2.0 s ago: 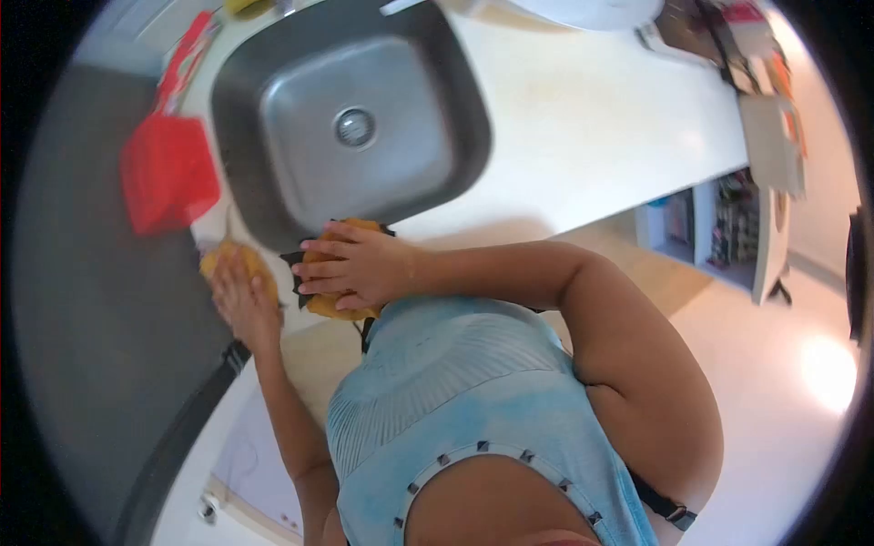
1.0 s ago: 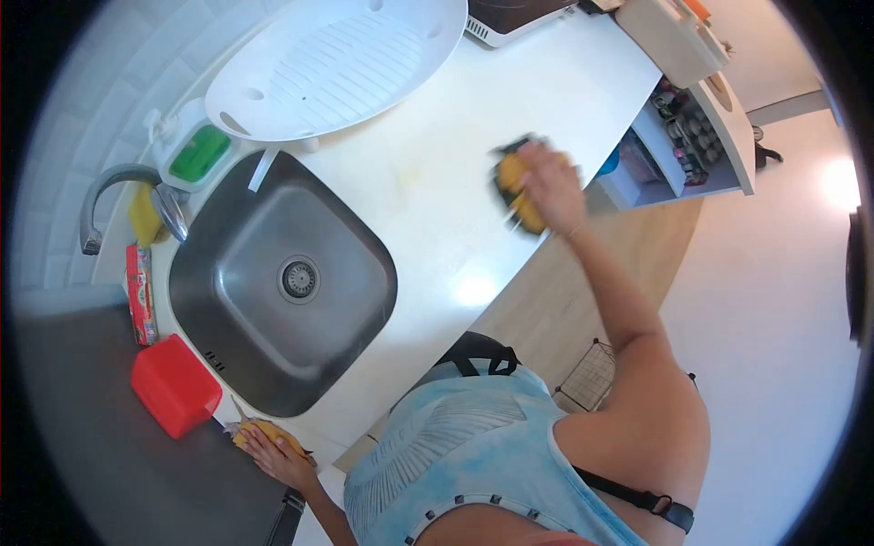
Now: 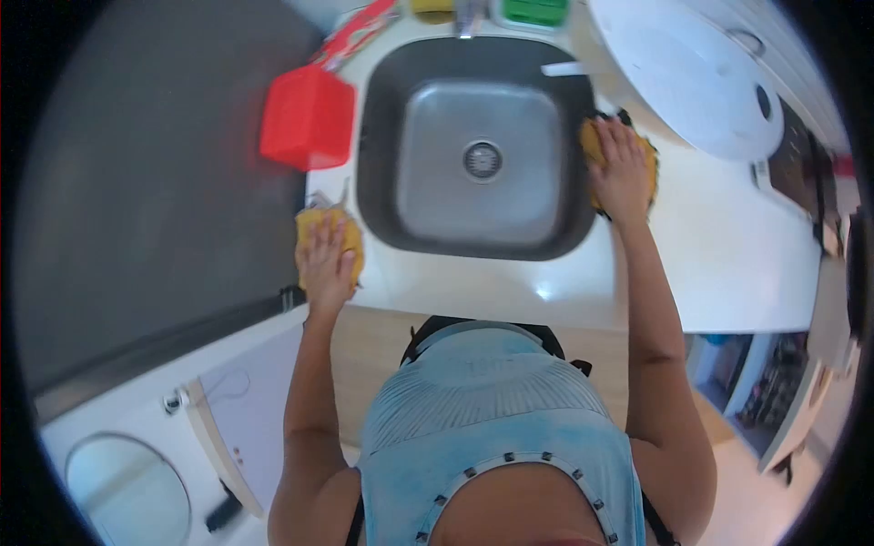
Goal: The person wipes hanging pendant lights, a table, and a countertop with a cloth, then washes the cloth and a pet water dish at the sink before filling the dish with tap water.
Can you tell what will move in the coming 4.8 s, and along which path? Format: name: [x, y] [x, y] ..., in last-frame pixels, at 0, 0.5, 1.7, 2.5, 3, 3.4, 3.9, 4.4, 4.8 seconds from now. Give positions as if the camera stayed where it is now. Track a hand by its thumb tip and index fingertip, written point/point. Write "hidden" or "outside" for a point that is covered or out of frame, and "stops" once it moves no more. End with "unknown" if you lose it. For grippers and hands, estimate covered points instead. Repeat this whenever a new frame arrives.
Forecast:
yellow and dark green cloth: [619, 164] [572, 184] [352, 72] [419, 29] [456, 84] [500, 30] [407, 48] [485, 101] [330, 245]
yellow and purple cloth: [329, 246] [329, 246] [329, 246] [329, 246] [329, 246] [329, 246] [325, 239] [324, 189] [324, 183]
red plastic container: [307, 119] [307, 119] [254, 135] [297, 142] [315, 100] [312, 94] stops
left hand: [347, 254]/[338, 222] [329, 219]/[291, 184] [246, 157]/[173, 142] [298, 159]/[229, 138] [320, 113]/[262, 103] [320, 117]/[260, 103] [331, 262]/[310, 230] [345, 204]/[334, 172] [230, 194]/[241, 179]
right hand: [595, 160]/[600, 122] [577, 175]/[568, 142] [335, 99]/[323, 88] [415, 42]/[408, 25] [467, 84]/[454, 67] [508, 45]/[504, 23] [414, 57]/[401, 38] [512, 76]/[488, 73] [354, 241]/[322, 239]

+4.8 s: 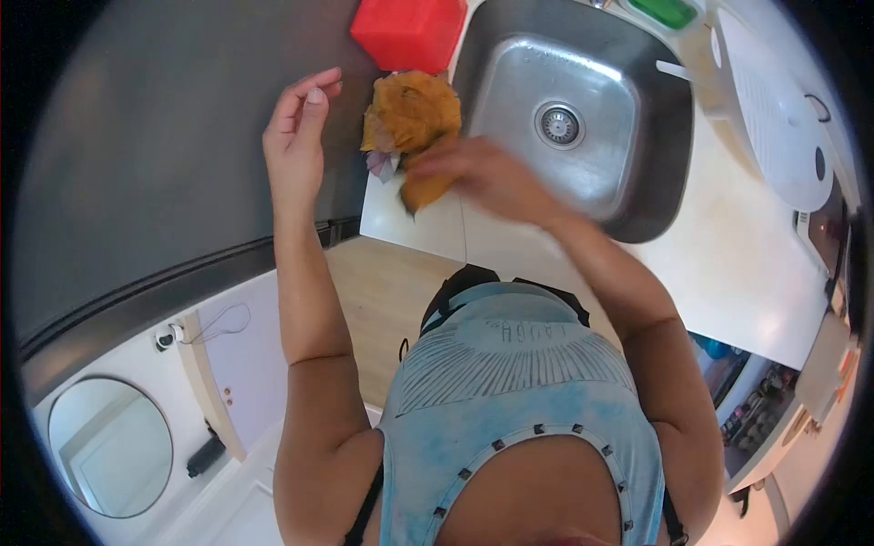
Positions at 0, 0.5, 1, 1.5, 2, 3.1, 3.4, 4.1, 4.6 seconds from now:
yellow and dark green cloth: [427, 180] [613, 238] [688, 243] [703, 62] [670, 19] [632, 11] outside [575, 8] outside
white and green soap dispenser: [664, 11] [664, 11] outside [617, 24] [559, 118] [542, 132] [541, 140] [539, 146] [552, 137]
left hand: [320, 93]/[334, 79] [604, 20]/[605, 4] outside [625, 37]/outside [550, 131]/[538, 86] [532, 147]/[518, 104] [528, 159]/[516, 115] [525, 169]/[513, 121] [532, 159]/[523, 110]
right hand: [455, 182]/[421, 172] [613, 265]/[601, 240] [700, 242]/[699, 225] [707, 82]/[712, 63] [663, 23]/[665, 8] [623, 22]/[609, 7] [592, 13]/outside [572, 26]/[560, 16] [614, 6]/outside

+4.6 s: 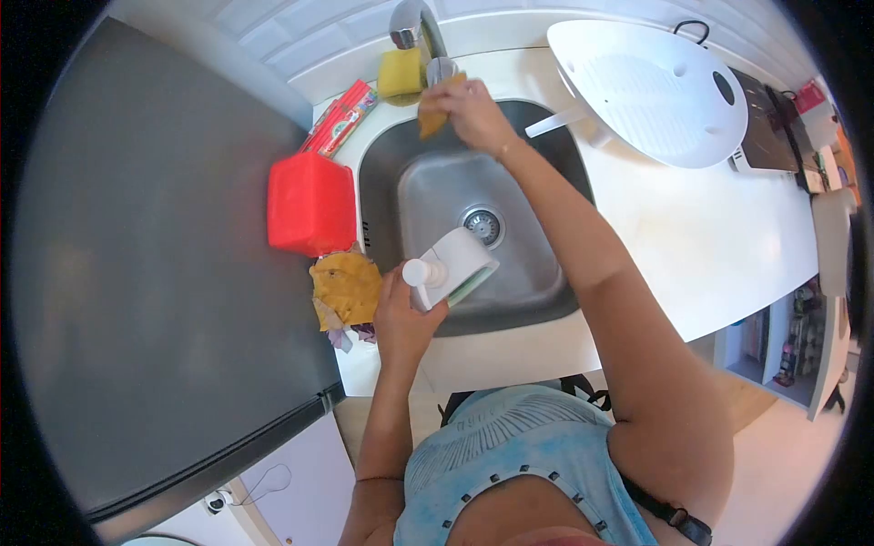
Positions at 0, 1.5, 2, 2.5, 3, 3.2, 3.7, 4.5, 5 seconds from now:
yellow and dark green cloth: [437, 106] [590, 264] [697, 272] [699, 205] [620, 84] [584, 86] [653, 161] [695, 278] [696, 277]
white and green soap dispenser: [455, 268] [498, 63] stops
white oval dish drainer: [647, 93] [647, 93] [656, 102] [558, 109] [481, 132] [461, 138] [604, 125] [655, 129] [653, 101]
left hand: [438, 302]/[413, 266] [537, 87]/[500, 48] [608, 132]/[605, 127] [467, 297]/[462, 265] [427, 342]/[410, 300] [421, 350]/[397, 316] [474, 311]/[475, 273] [567, 161]/[569, 161] [577, 117]/[579, 123]
right hand: [455, 109]/[428, 106] [605, 262]/[593, 241] [712, 269]/[710, 253] [701, 195]/[711, 180] [615, 73]/[618, 63] [581, 81]/[581, 68] [658, 158]/[653, 144] [689, 295]/[691, 275] [688, 293]/[691, 273]

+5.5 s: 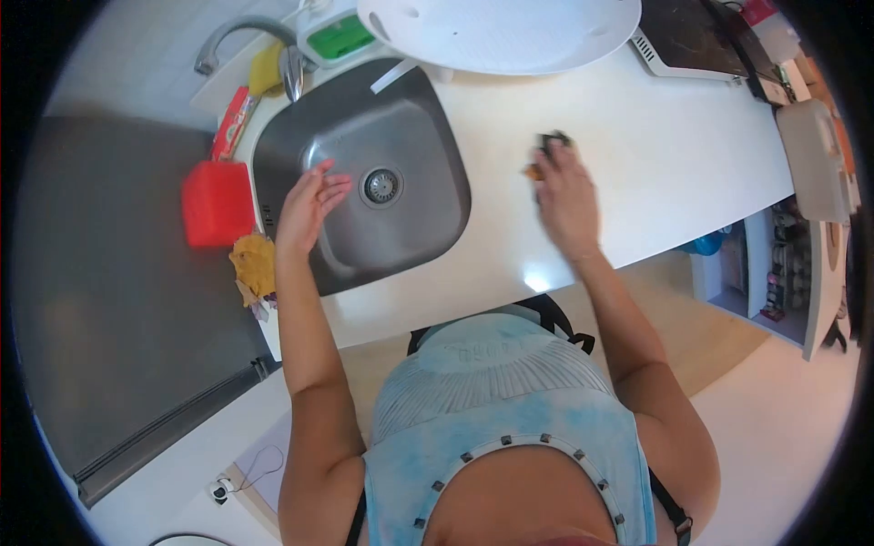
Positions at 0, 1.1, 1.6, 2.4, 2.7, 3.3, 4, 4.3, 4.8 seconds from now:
yellow and dark green cloth: [550, 161] [348, 165] [333, 147] [322, 129] [310, 155] [330, 138] [327, 155] [324, 149] [345, 151]
chrome faucet handle: [292, 74] [292, 74] [306, 51] [294, 61] [294, 61] [294, 61] [309, 71] [303, 63] [303, 63]
left hand: [315, 168]/[335, 163] [322, 139]/[328, 131] [328, 114]/[336, 107] [326, 123]/[316, 115] [312, 144]/[301, 137] [329, 115]/[319, 92] [328, 144]/[323, 131] [320, 150]/[311, 129] [321, 155]/[330, 155]
right hand: [544, 183]/[543, 153] [294, 83]/[294, 88] [293, 79]/[303, 77] [299, 98]/[303, 101] [278, 110]/[280, 113] [301, 98]/[301, 99] [311, 83]/[322, 85] [335, 118]/[349, 139] [374, 88]/[349, 125]

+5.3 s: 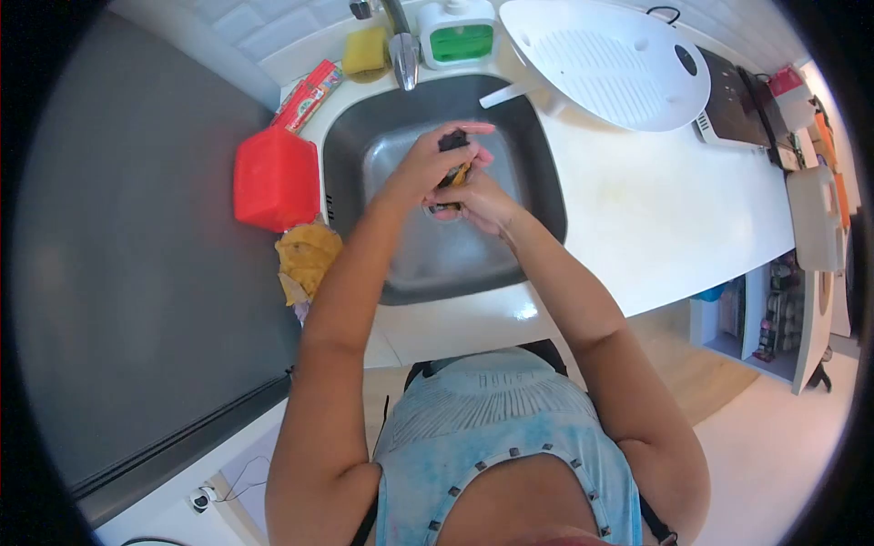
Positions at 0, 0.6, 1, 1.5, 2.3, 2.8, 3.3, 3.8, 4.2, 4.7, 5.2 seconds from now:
yellow and dark green cloth: [453, 167] hidden hidden hidden [415, 203] [417, 191] [414, 181] [221, 181] [239, 192] [261, 167] [261, 173]
left hand: [468, 136]/[477, 126] [480, 145]/[470, 177] [462, 167]/[462, 178] [458, 182]/[453, 197] [357, 148]/[415, 128] [398, 178]/[405, 170] [395, 200]/[397, 188] [411, 233]/[417, 231] [397, 235]/[401, 235] [352, 236]/[349, 229] [264, 195]/[236, 188]
right hand: [433, 186]/[431, 173] [424, 201]/[420, 199] [430, 221]/[435, 213] [423, 231]/[427, 215] [418, 196]/[420, 180] [423, 180]/[421, 164] [426, 138]/[416, 125] [241, 119]/[237, 113] [255, 161]/[244, 150] [237, 125]/[243, 110] [249, 149]/[247, 141]

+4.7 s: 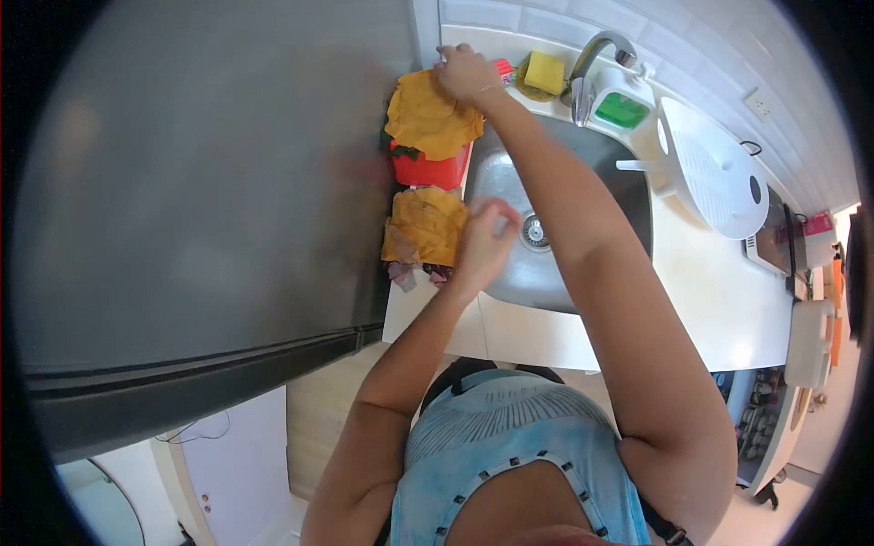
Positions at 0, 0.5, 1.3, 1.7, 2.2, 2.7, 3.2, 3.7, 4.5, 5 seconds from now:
yellow and purple cloth: [425, 229] [425, 229] [440, 230] [487, 262] hidden hidden hidden hidden hidden hidden
left hand: [515, 219]/[510, 213] [444, 139]/[412, 116] [454, 229]/[438, 200] [553, 281]/[576, 257] [693, 406]/[702, 392] [705, 469]/[708, 463] [703, 521]/[702, 519] [732, 514]/[732, 509] [769, 470]/[769, 464] [794, 426]/[794, 422]
right hand: [433, 63]/[437, 55] [436, 91]/[429, 83] [525, 191]/[518, 174] [602, 310]/[604, 269] [685, 474]/[690, 468] outside outside [735, 531]/[734, 530] [727, 510]/[723, 511] [786, 447]/[785, 447]

